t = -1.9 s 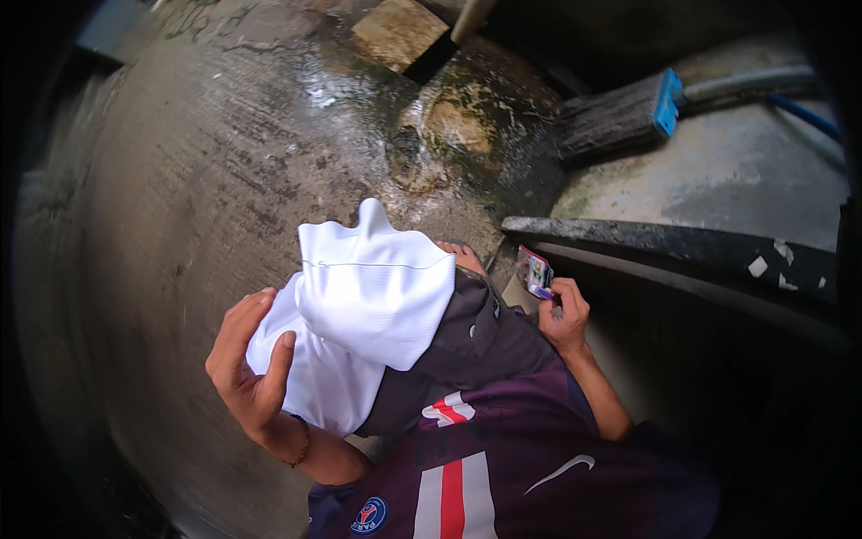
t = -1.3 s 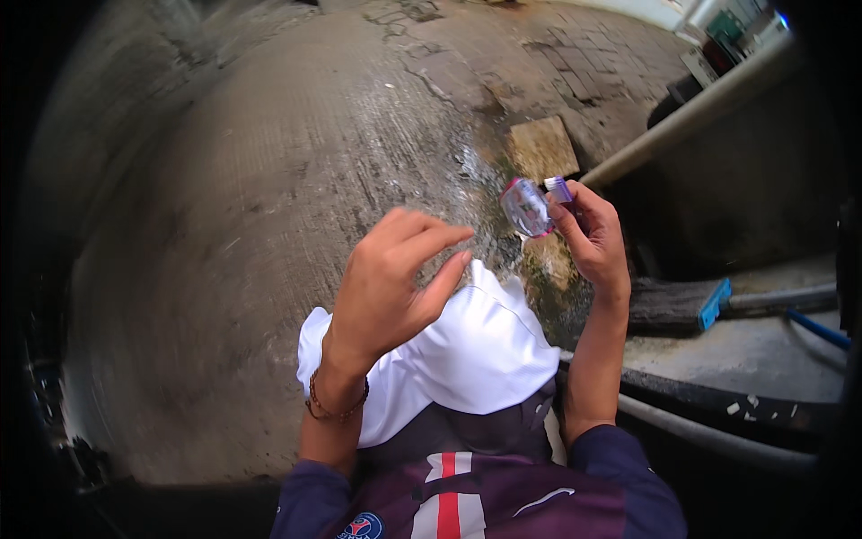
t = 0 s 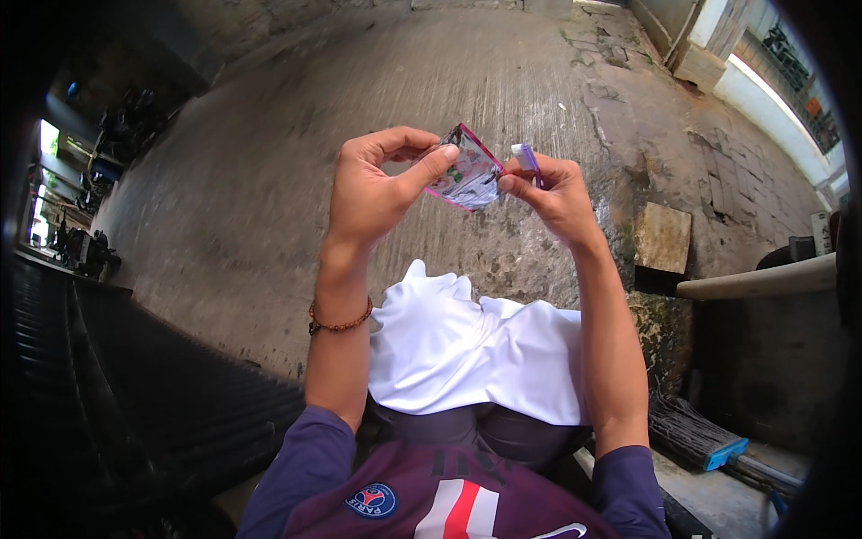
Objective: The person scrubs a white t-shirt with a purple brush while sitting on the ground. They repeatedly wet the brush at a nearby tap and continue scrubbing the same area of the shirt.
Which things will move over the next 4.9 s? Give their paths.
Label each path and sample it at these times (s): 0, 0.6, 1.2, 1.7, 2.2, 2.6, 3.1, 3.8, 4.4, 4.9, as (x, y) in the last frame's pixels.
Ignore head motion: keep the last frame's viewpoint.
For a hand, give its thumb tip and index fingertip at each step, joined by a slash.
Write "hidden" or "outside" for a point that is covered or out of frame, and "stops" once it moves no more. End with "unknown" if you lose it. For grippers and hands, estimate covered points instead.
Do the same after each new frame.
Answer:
purple toothbrush: (532, 164) (496, 196) (491, 218) (487, 223) stops
silver and pink detergent sachet: (466, 170) (442, 238) (451, 268) (450, 272) (454, 274) (453, 275) (452, 275) stops
left hand: (452, 153)/(447, 150) (406, 247)/(403, 245) (415, 286)/(409, 288) (415, 291)/(408, 295) (415, 294)/(408, 296) (414, 295)/(401, 299) (413, 293)/(397, 299) (407, 289)/(388, 295) stops
right hand: (495, 184)/(496, 178) (468, 214)/(467, 205) (466, 241)/(467, 229) (464, 247)/(468, 235) (468, 247)/(468, 235) (466, 244)/(459, 231) (464, 244)/(455, 230) (459, 243)/(457, 235) (461, 257)/(467, 241) (457, 257)/(465, 239)

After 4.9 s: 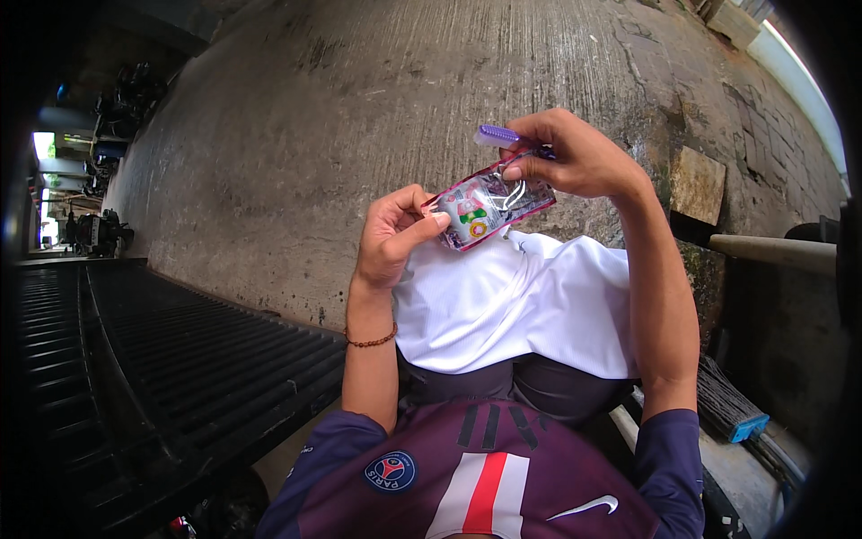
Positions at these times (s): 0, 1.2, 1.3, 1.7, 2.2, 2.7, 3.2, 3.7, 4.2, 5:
purple toothbrush: (531, 141) (527, 143) (526, 147) (523, 147) (520, 152) (515, 155) (518, 154) (520, 151) (521, 143) (703, 144)
silver and pink detergent sachet: (489, 202) (492, 207) (491, 209) (491, 212) (489, 216) (488, 218) (487, 216) (487, 214) (482, 195) (633, 159)
left hand: (443, 219)/(422, 227) (448, 226)/(430, 230) (449, 229)/(430, 233) (450, 229)/(433, 234) (451, 236)/(432, 240) (453, 239)/(436, 243) (450, 237)/(435, 239) (450, 234)/(435, 236) (445, 211)/(436, 212) (623, 124)/(627, 84)
right hand: (504, 181)/(511, 161) (508, 181)/(499, 158) (508, 183)/(496, 161) (504, 186)/(490, 163) (502, 190)/(486, 167) (501, 193)/(485, 172) (499, 192)/(509, 178) (497, 191)/(513, 174) (497, 176)/(508, 161) (660, 158)/(662, 148)

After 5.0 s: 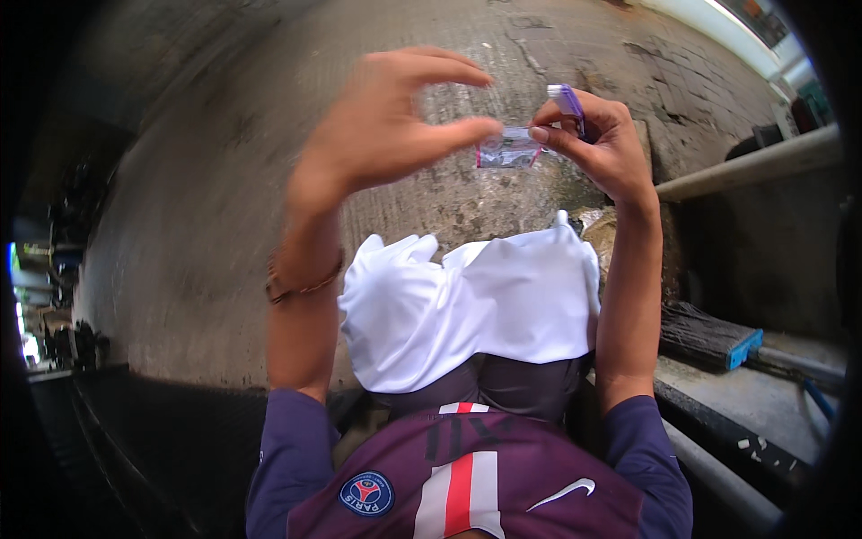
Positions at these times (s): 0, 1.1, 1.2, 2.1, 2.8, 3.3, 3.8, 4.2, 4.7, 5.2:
purple toothbrush: (572, 108) (563, 475) (568, 479) (573, 449) (439, 229) (441, 263) (445, 253) (450, 266) (446, 261) (458, 304)
silver and pink detergent sachet: (509, 148) (557, 459) hidden hidden hidden hidden hidden hidden hidden hidden
white t-shirt: (469, 302) (469, 302) (469, 302) (469, 302) (480, 307) (485, 322) (486, 324) (484, 325) (484, 329) (487, 339)
left hand: (476, 123)/(473, 87) (424, 128)/(443, 113) (421, 131)/(440, 116) (356, 195)/(363, 174) (395, 317)/(351, 287) (443, 327)/(366, 279) stops
right hand: (533, 137)/(535, 128) (560, 468)/(562, 468) (565, 472)/(565, 476) (570, 445)/(567, 450) (464, 225)/(436, 220) (451, 269)/(415, 277) (457, 292)/(419, 291) (457, 286)/(423, 281) (455, 294)/(422, 289) (459, 307)/(425, 303)

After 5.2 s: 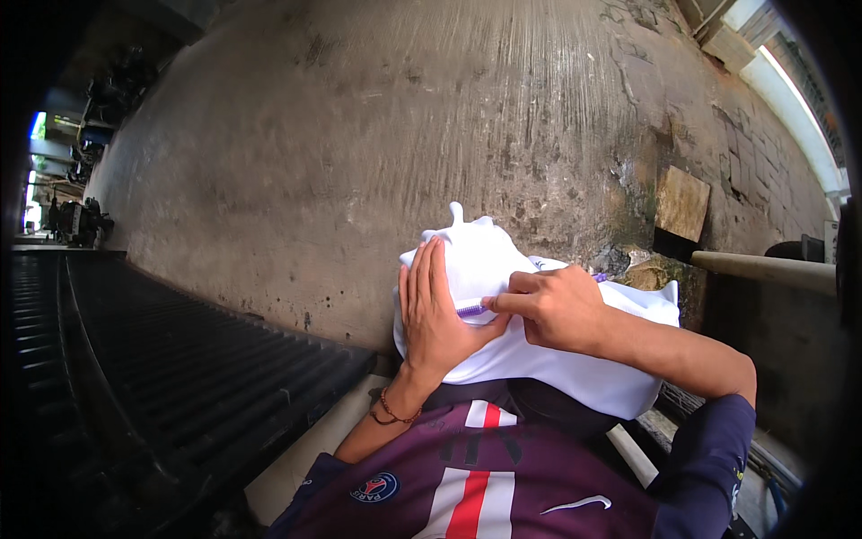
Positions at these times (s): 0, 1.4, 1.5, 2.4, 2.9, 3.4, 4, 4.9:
purple toothbrush: (525, 295) (533, 250) (528, 284) (527, 251) (528, 241) (527, 229) (520, 264) (510, 259)
white t-shirt: (523, 334) (522, 317) (523, 327) (522, 319) (522, 318) (521, 314) (524, 330) (514, 329)
right hand: (524, 298)/(494, 283) (526, 285)/(496, 270) (525, 283)/(500, 270) (528, 272)/(491, 259) (511, 252)/(519, 241) (518, 256)/(507, 249) (515, 262)/(510, 261) (493, 281)/(490, 274)

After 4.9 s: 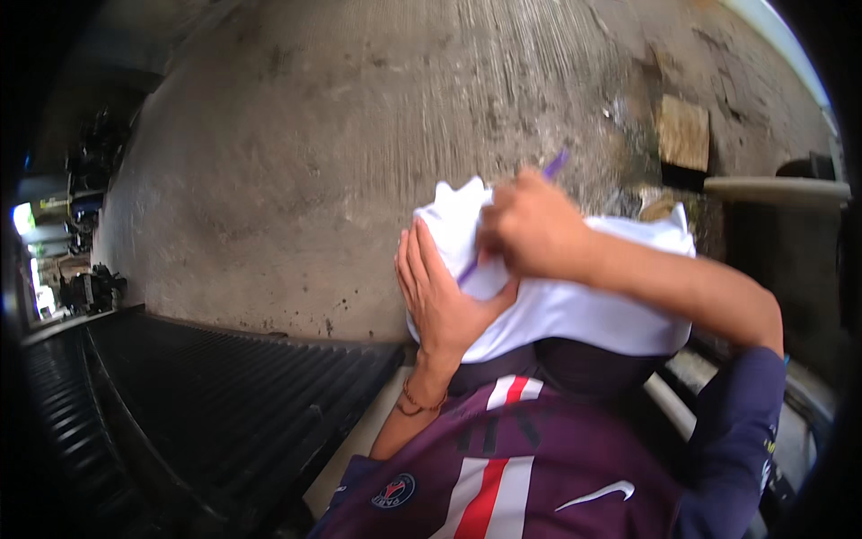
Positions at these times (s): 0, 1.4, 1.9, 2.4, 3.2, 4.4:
purple toothbrush: (512, 220) (516, 219) (545, 133) (523, 228) (531, 248) (534, 213)
white t-shirt: (532, 291) (529, 289) (531, 277) (527, 287) hidden (532, 272)
left hand: (506, 267)/(414, 207) (507, 276)/(449, 204) (504, 280)/(440, 212) (505, 272)/(424, 212) unknown
right hand: (498, 246)/(493, 239) (499, 251)/(492, 247) (513, 157)/(513, 152) (517, 249)/(462, 240) (508, 270)/(473, 272) (500, 238)/(478, 223)

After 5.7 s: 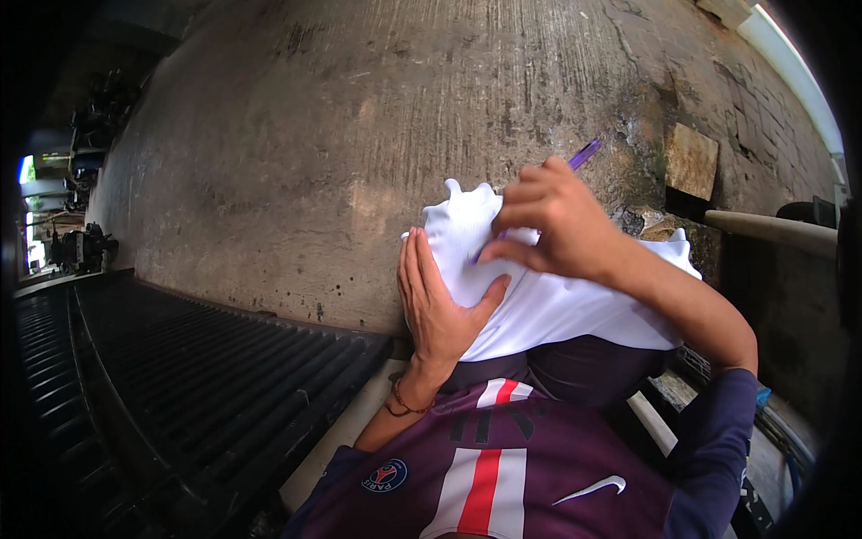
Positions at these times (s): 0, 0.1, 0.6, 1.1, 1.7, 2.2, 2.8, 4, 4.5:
purple toothbrush: (536, 201) (528, 218) (537, 197) (553, 188) (533, 208) (532, 180) (586, 144) (578, 138) (524, 215)
white t-shirt: (533, 291) (533, 299) (536, 285) (535, 285) (533, 287) (530, 280) (526, 275) (525, 271) (519, 294)
right hand: (493, 259)/(501, 235) (487, 266)/(494, 244) (491, 248)/(510, 234) (504, 225)/(523, 207) (488, 254)/(504, 238) (481, 232)/(491, 211) (534, 164)/(567, 155) (521, 152)/(554, 148) (489, 244)/(488, 229)

